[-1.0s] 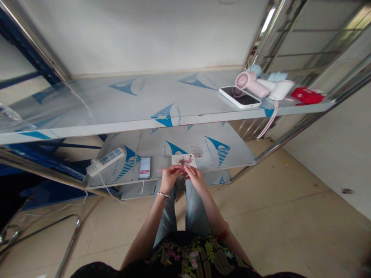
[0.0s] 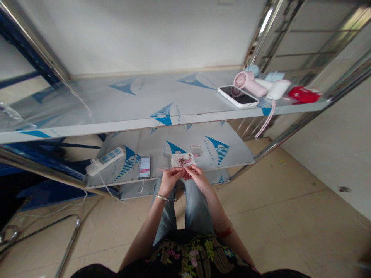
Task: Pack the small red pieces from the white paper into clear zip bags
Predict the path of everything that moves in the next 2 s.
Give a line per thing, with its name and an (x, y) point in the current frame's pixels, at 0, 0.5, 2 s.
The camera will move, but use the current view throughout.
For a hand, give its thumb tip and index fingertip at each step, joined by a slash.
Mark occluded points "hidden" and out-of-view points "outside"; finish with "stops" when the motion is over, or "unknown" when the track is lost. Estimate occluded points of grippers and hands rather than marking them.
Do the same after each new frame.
left hand: (185, 172)/(185, 169) (186, 173)/(182, 175) (179, 174)/(180, 176)

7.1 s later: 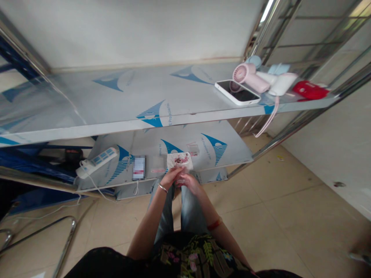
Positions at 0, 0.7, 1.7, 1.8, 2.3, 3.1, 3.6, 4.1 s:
clear zip bag: (187, 175) (178, 166) stops
left hand: (183, 167)/(184, 169) (179, 172)/(177, 173) stops
right hand: (182, 173)/(177, 176) (182, 172)/(182, 172) (184, 171)/(184, 171) (183, 171)/(183, 172) stops

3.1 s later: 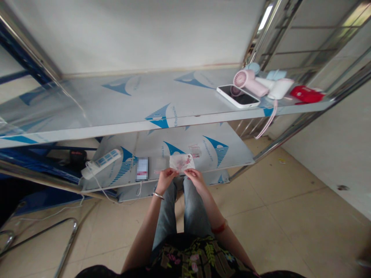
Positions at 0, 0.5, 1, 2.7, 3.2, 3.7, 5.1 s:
clear zip bag: (181, 165) (181, 165) (181, 165) (179, 166) (179, 166) (175, 169) (160, 167)
left hand: (179, 172)/(178, 174) (179, 172)/(178, 174) (180, 172)/(179, 174) (178, 173)/(178, 175) (178, 174)/(179, 176) (174, 177)/(174, 181) (162, 176)/(158, 173)
right hand: (184, 171)/(185, 174) (184, 172)/(185, 174) (184, 171)/(184, 173) (181, 173)/(182, 174) (181, 174)/(181, 175) (177, 176)/(177, 177) (197, 155)/(199, 157)

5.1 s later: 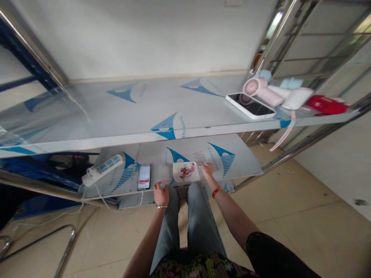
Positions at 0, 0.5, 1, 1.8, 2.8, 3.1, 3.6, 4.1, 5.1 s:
clear zip bag: (200, 161) (197, 173) (192, 189) (191, 200) (190, 211) (191, 213) (191, 206) (190, 197) (189, 199)
left hand: (164, 185)/(161, 182) (168, 188)/(167, 184) (183, 184)/(186, 186) (191, 196)/(193, 193) (194, 204)/(191, 209) (195, 207)/(192, 211) (193, 199)/(190, 207) (188, 194)/(189, 199) (187, 192)/(189, 200)

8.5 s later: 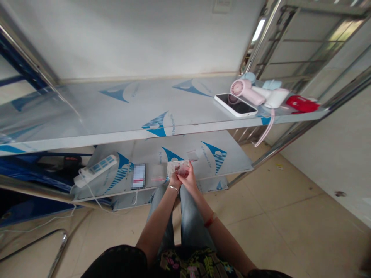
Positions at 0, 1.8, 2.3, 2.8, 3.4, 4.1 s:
clear zip bag: hidden (192, 168) (192, 169) (187, 170) (185, 172) (177, 180)

